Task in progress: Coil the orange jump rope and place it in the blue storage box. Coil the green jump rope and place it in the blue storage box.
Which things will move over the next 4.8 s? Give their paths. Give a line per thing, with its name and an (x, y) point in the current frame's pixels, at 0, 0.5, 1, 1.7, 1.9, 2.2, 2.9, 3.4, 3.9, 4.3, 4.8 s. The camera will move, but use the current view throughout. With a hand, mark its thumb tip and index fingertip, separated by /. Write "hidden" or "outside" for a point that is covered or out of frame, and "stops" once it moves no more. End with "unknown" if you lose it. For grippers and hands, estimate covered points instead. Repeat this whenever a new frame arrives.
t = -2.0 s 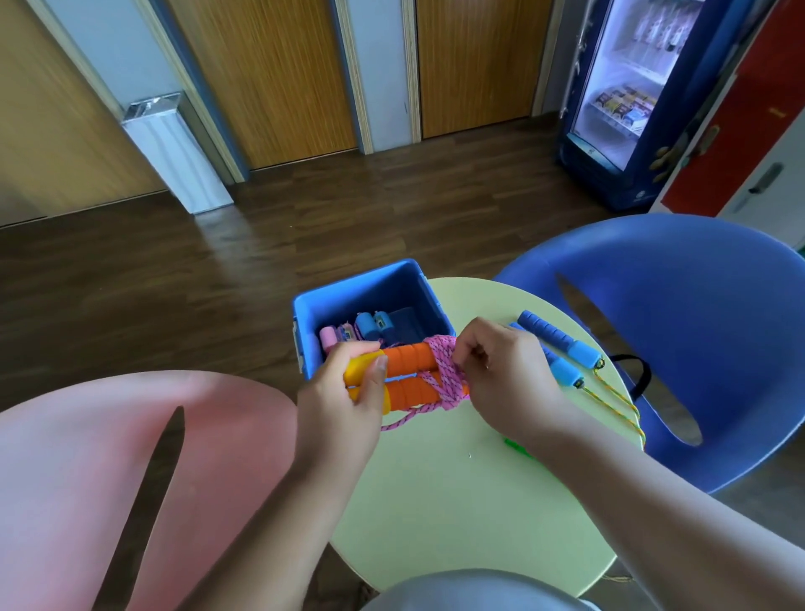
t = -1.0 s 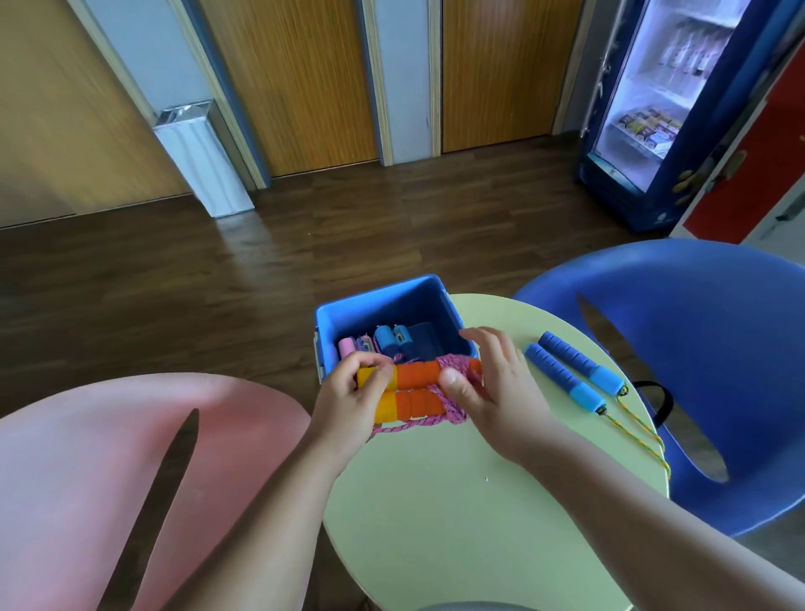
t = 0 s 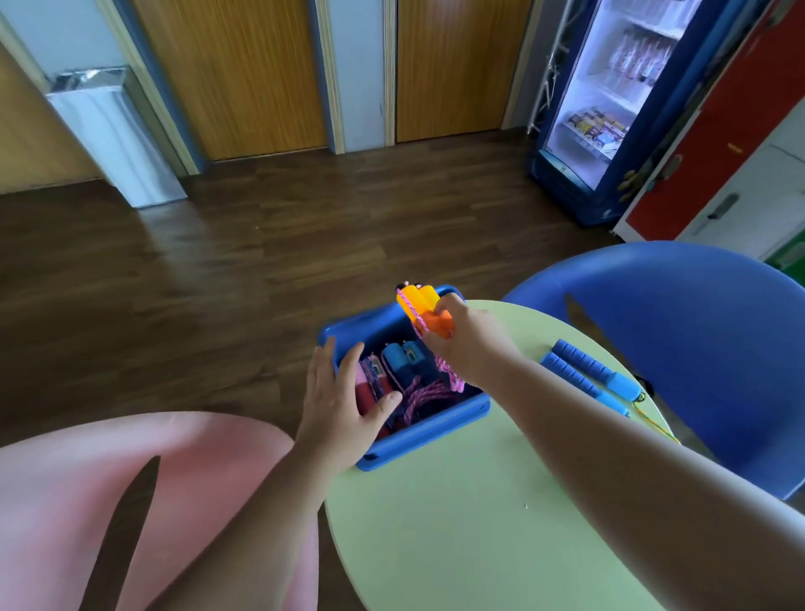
orange jump rope with pink cord: (435, 322) (432, 353) (436, 352) (462, 385) stops
blue storage box: (402, 378) (404, 367) (404, 364) (417, 393) (421, 398) stops
green jump rope with blue cord: (628, 499) (628, 499) (628, 499) (628, 499) (628, 499) (628, 499) (631, 507) (644, 517) outside outside outside
left hand: (395, 394)/(356, 347) (393, 399)/(355, 355) (397, 399)/(358, 349) (403, 429)/(368, 373) (398, 428)/(364, 375) (484, 461)/(463, 423) (648, 522)/(625, 490) (620, 531)/(603, 503) (581, 588)/(578, 603) outside outside
right hand: (429, 330)/(439, 313) (425, 364)/(441, 350) (452, 370)/(435, 360) (491, 400)/(496, 351) (492, 401)/(508, 359) (596, 424)/(600, 412) (629, 502)/(609, 484) (650, 513)/(638, 490) outside/(632, 589) outside outside

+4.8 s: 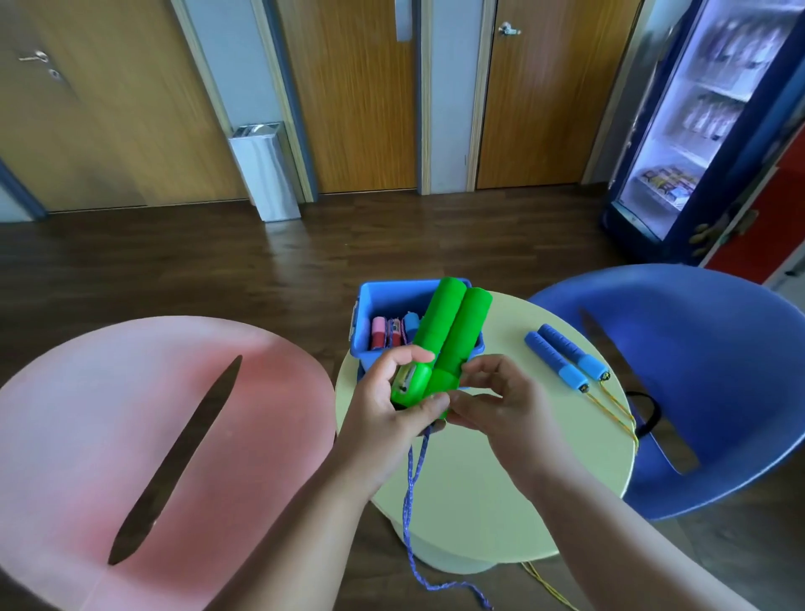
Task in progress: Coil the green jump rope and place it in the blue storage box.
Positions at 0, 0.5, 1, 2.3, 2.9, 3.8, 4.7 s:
green jump rope with blue cord: (443, 346) (494, 385) (520, 397) (511, 367) (494, 332) (488, 336) (509, 403)
left hand: (446, 394)/(433, 362) (441, 419)/(454, 371) (457, 407)/(474, 362) (448, 334)/(430, 308) (454, 400)/(470, 389) (505, 423)/(529, 454) (535, 348)/(503, 348)
right hand: (449, 400)/(461, 379) (514, 352)/(513, 332) (536, 375)/(532, 364) (535, 356)/(540, 363) (505, 350)/(526, 342) (496, 357)/(516, 350) (526, 404)/(546, 399)

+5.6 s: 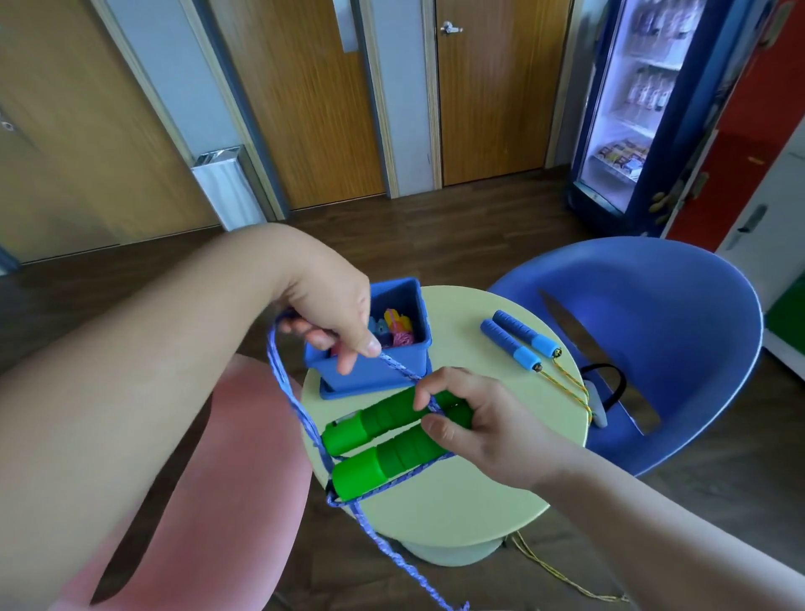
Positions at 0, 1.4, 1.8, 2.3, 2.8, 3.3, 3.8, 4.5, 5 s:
green jump rope with blue cord: (396, 438) (416, 342) (415, 336) (445, 365) (482, 275) (455, 309) (472, 310) (440, 389) (444, 386)
left hand: (370, 350)/(338, 365) (395, 185)/(405, 219) (415, 167)/(418, 195) (435, 200)/(435, 208) (400, 307)/(413, 312) (524, 454)/(487, 403) (498, 407)/(498, 400) (432, 311)/(413, 322) (442, 346)/(485, 330)
right hand: (428, 417)/(420, 408) (438, 335)/(449, 333) (444, 327)/(442, 278) (478, 343)/(469, 331) (526, 256)/(517, 240) (483, 294)/(473, 280) (499, 298)/(492, 285) (459, 381)/(457, 358) (470, 372)/(458, 346)

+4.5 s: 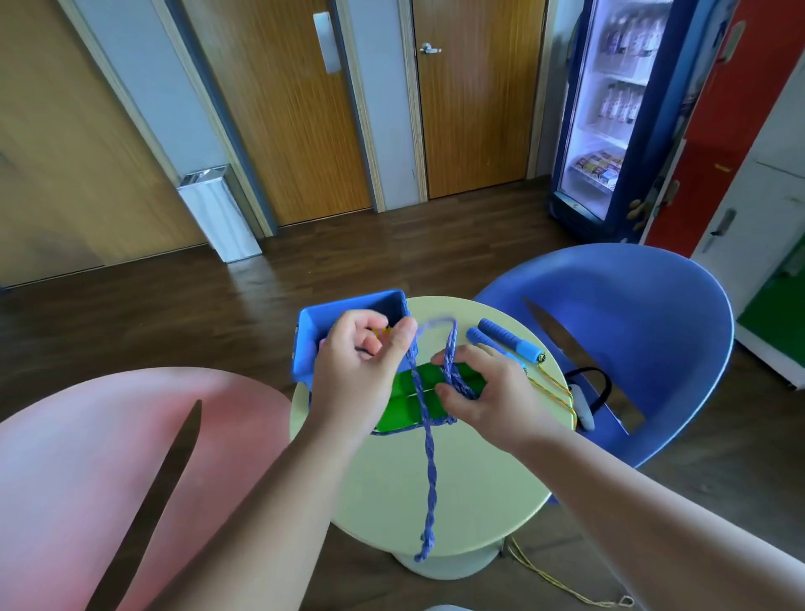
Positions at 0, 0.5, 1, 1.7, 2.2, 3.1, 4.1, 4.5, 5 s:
green jump rope with blue cord: (421, 396) (425, 393) (444, 375) (430, 381) (426, 285) (398, 403) (413, 338) (405, 327) (385, 331)
left hand: (410, 319)/(392, 331) (422, 354)/(462, 336) (416, 311)/(424, 302) (407, 314)/(414, 304) (469, 412)/(457, 432) (401, 276)/(399, 303) (320, 360)/(327, 355) (324, 373)/(334, 371) (439, 410)/(447, 420)
right hand: (440, 387)/(438, 365) (450, 378)/(437, 352) (470, 361)/(464, 339) (467, 358)/(458, 336) (453, 278)/(454, 259) (421, 376)/(409, 338) (447, 319)/(442, 308) (441, 303)/(431, 285) (412, 301)/(414, 294)

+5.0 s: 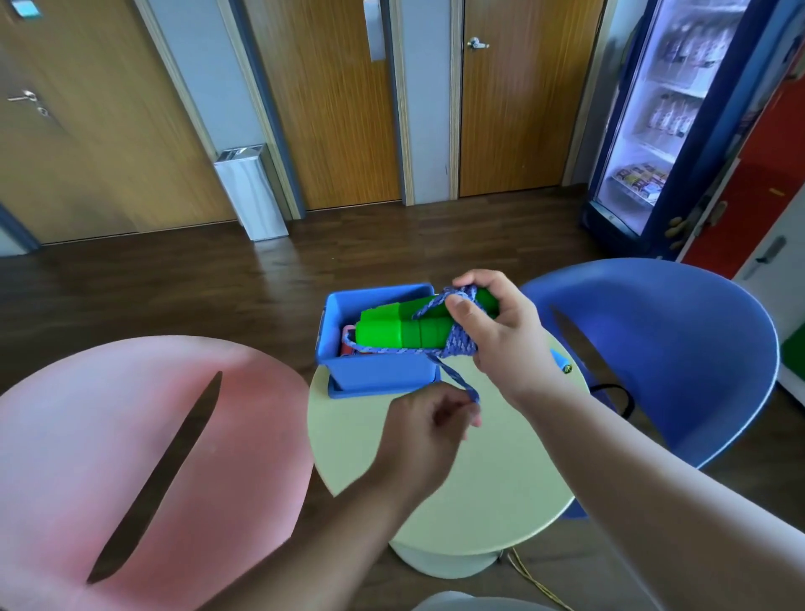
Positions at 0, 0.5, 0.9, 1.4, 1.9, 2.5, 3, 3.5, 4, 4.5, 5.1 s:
green jump rope with blue cord: (424, 324) (423, 340) (417, 347) (409, 330) (392, 325) (362, 315) (362, 359) (367, 379) (399, 386) (412, 389) (433, 385)
left hand: (470, 410)/(478, 421) (365, 291)/(387, 308) (379, 320)/(386, 308) (371, 309)/(383, 315) (350, 310)/(349, 321) (331, 314)/(315, 318) (321, 352)/(308, 351) (333, 366)/(325, 365) (383, 372)/(377, 369) (398, 364)/(392, 380) (409, 378)/(393, 380)
right hand: (455, 296)/(458, 289) (455, 320)/(457, 304) (460, 306)/(445, 310) (450, 281)/(434, 293) (446, 371)/(452, 376) (404, 406)/(399, 397) (493, 349)/(485, 350) (462, 365)/(464, 357) (423, 377)/(438, 368) (427, 382)/(431, 372) (471, 357)/(481, 348)

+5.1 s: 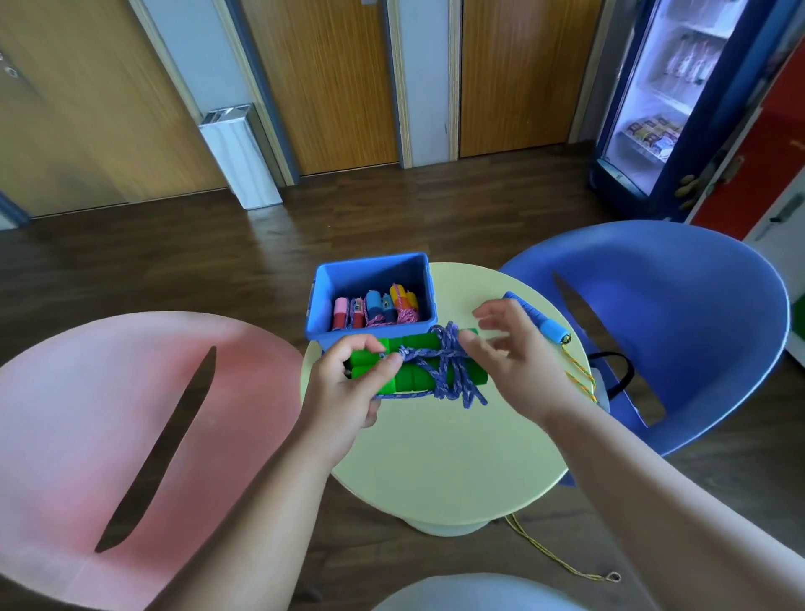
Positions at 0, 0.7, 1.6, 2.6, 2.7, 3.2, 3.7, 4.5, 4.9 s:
green jump rope with blue cord: (421, 364) (449, 363) (438, 335) (424, 328) (430, 328) (421, 319) (404, 293) (415, 323) (446, 331)
left hand: (396, 357)/(380, 359) (415, 352)/(406, 342) (375, 337)/(377, 336) (345, 340)/(358, 339) (364, 349)/(369, 339) (380, 368)/(377, 355) (415, 348)/(417, 357) (451, 385)/(463, 396) (361, 310)/(398, 321)
right hand: (462, 334)/(472, 324) (467, 349)/(484, 328) (482, 292)/(493, 289) (467, 263)/(467, 263) (470, 263)/(471, 265) (470, 259)/(475, 260) (460, 242)/(459, 250) (464, 284)/(465, 288) (491, 294)/(482, 291)

